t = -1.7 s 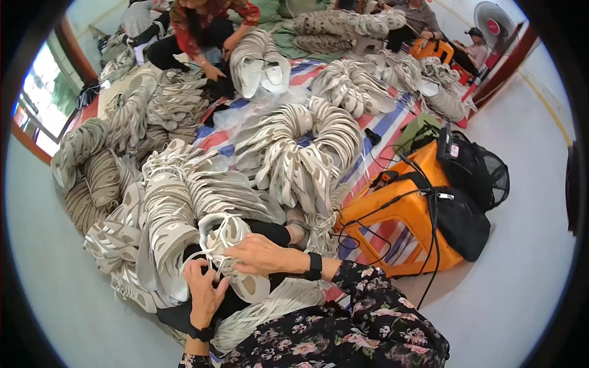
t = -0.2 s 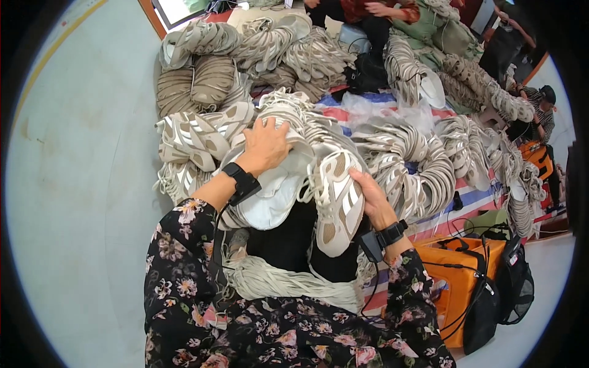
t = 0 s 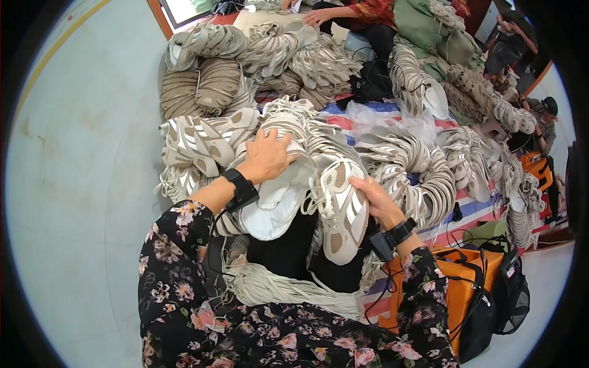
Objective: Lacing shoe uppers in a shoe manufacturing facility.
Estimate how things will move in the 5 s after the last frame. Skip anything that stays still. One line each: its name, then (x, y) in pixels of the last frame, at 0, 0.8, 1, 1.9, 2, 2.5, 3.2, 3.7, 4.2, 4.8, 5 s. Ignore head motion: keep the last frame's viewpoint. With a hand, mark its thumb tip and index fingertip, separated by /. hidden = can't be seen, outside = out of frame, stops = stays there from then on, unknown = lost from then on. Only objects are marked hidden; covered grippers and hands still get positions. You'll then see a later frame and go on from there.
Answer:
bundle of beige and white shoe uppers: (304, 164) (301, 161) (303, 157) (299, 172) (297, 173) (303, 171) (297, 165) (313, 164) (322, 176) (327, 176) (331, 178)
left hand: (296, 158)/(287, 139) (301, 138)/(285, 131) (301, 140)/(285, 133) (303, 158)/(289, 144) (296, 162)/(294, 149) (215, 197)/(223, 195) (236, 223)/(250, 220) (222, 241)/(251, 238) (231, 235)/(255, 239) (231, 227)/(255, 233) (236, 226)/(257, 231)
right hand: (352, 178)/(341, 174) (334, 193)/(325, 188) (321, 200)/(313, 196) (284, 196)/(283, 198) (280, 194)/(280, 197) (335, 192)/(330, 181) (309, 193)/(311, 190) (285, 205)/(293, 202) (302, 205)/(310, 201) (307, 203)/(312, 201) (312, 201)/(317, 198)

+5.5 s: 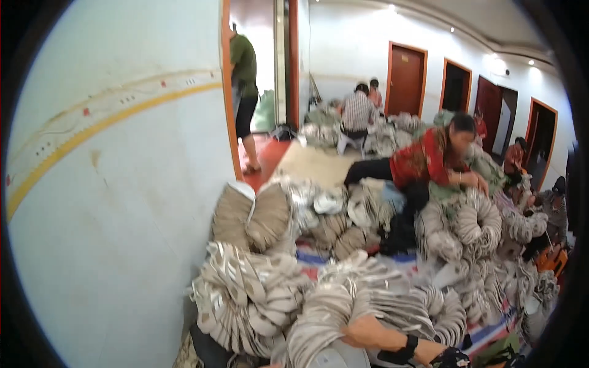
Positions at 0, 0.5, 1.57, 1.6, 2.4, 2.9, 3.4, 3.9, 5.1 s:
bundle of beige and white shoe uppers: (348, 308) (372, 325) (488, 300) (488, 300) (488, 300) (481, 299) (486, 306) (475, 307) (475, 307)
left hand: (280, 362)/(294, 366) outside (225, 337)/(232, 338) (219, 337)/(224, 338) (232, 351)/(237, 353) outside outside outside outside/(212, 342)
right hand: (342, 340)/(348, 333) (333, 348)/(338, 344) (445, 330)/(445, 328) (439, 330)/(438, 329) (436, 318)/(437, 314) (453, 307)/(458, 297) (464, 334)/(474, 320) (428, 323)/(434, 317) (396, 337)/(389, 318)

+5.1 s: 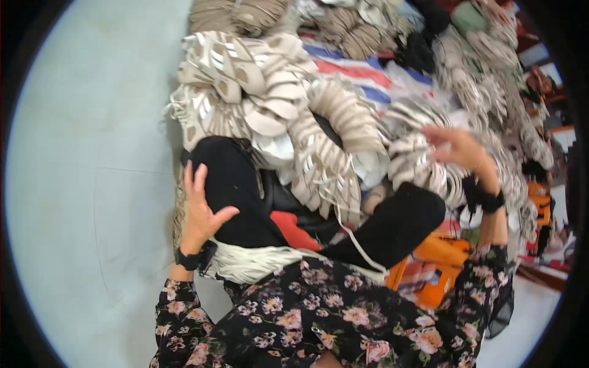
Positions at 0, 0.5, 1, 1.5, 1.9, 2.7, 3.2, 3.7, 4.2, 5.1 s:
left hand: (236, 208)/(200, 164) (227, 214)/(186, 176) (219, 215)/(182, 184) (217, 217)/(177, 188) (215, 216)/(177, 184) (206, 211)/(173, 180) (221, 210)/(190, 174) (229, 210)/(196, 176) (197, 214)/(178, 195) (182, 149)/(189, 146)
right hand: (433, 159)/(425, 131) (405, 225)/(398, 199) (409, 222)/(415, 199) (408, 220)/(414, 200) (409, 219)/(414, 201) (411, 215)/(409, 197) (344, 184)/(349, 174) (320, 159)/(330, 149) (384, 102)/(380, 92) (334, 250)/(315, 228)

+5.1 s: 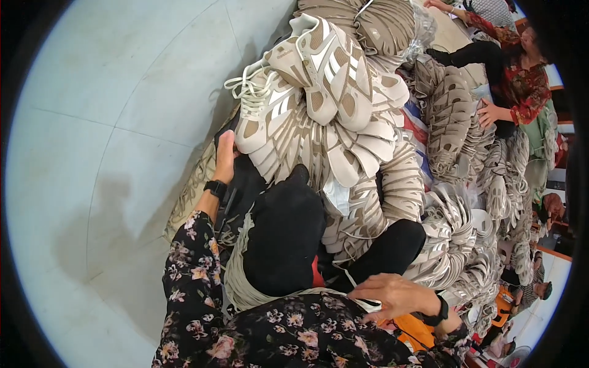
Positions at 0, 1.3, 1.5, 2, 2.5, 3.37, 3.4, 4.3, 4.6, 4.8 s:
bundle of beige and white Reebok shoe uppers: (318, 109) (317, 107) (317, 107) (421, 166) (432, 190) (429, 201) (429, 201) (429, 195) (440, 202) (439, 198)
left hand: (229, 133)/(234, 130) (241, 116)/(254, 120) (242, 116)/(255, 119) (352, 181)/(377, 122) (381, 224)/(418, 180) (414, 230)/(433, 185) (414, 231)/(433, 187) (462, 169)/(453, 130) (459, 164)/(451, 132) (477, 166)/(468, 138)
right hand: (364, 322)/(352, 296) (350, 117)/(353, 111) (354, 122)/(356, 122) (487, 255)/(486, 243) (457, 251)/(468, 241) (460, 216)/(441, 198) (460, 212)/(440, 196) (481, 219)/(457, 207) (479, 229)/(471, 217) (472, 233)/(469, 214)

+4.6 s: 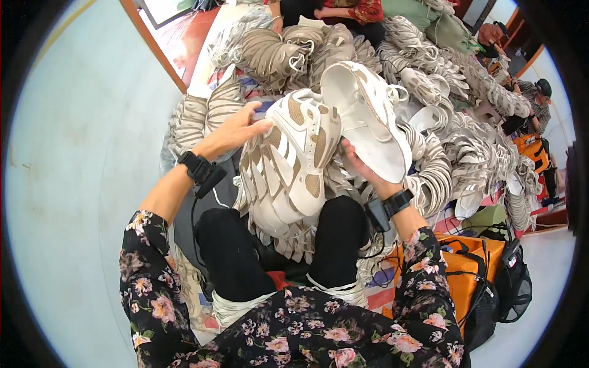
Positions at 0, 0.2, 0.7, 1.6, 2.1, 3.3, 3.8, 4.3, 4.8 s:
bundle of beige and white Reebok shoe uppers: (318, 152) (316, 149) (317, 140) (335, 149) (337, 148) (322, 162) (318, 168) (316, 169) (308, 179)
left hand: (269, 122)/(262, 106) (290, 103)/(279, 93) (294, 106)/(272, 106) (275, 172)/(290, 146) (278, 162)/(290, 138) (266, 180)/(260, 144) (240, 196)/(234, 196) (256, 198)/(260, 204) (255, 207)/(257, 202)
right hand: (380, 131)/(353, 133) (375, 141)/(352, 133) (349, 168)/(353, 153) (384, 147)/(389, 132) (396, 181)/(406, 167) (330, 159)/(319, 154) (341, 151)/(326, 149) (344, 145)/(328, 150) (352, 121)/(329, 128)

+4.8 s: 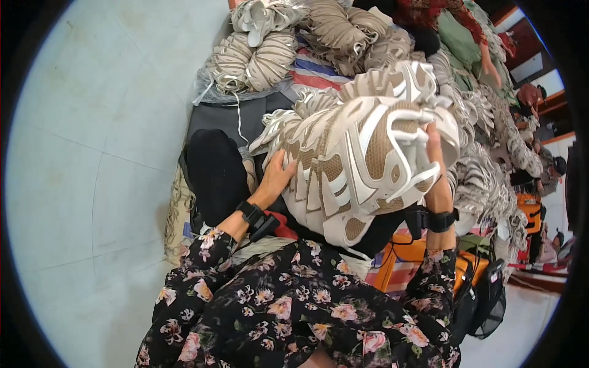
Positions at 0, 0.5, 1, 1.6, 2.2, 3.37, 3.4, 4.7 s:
bundle of beige and white Reebok shoe uppers: (368, 152) (362, 163) (378, 153) (367, 151) (375, 155) (369, 154) (369, 155) (362, 166)
left hand: (295, 160)/(295, 155) (280, 178)/(270, 155) (348, 156)/(332, 127) (340, 150)/(328, 127) (338, 167)/(333, 122) (327, 148)/(320, 124) (325, 148)/(318, 122) (299, 301)/(307, 303)
right hand: (435, 123)/(407, 116) (347, 159)/(354, 139) (422, 129)/(412, 126) (419, 127)/(411, 126) (351, 162)/(359, 136) (352, 158)/(353, 143) (360, 156)/(361, 141) (340, 266)/(339, 259)

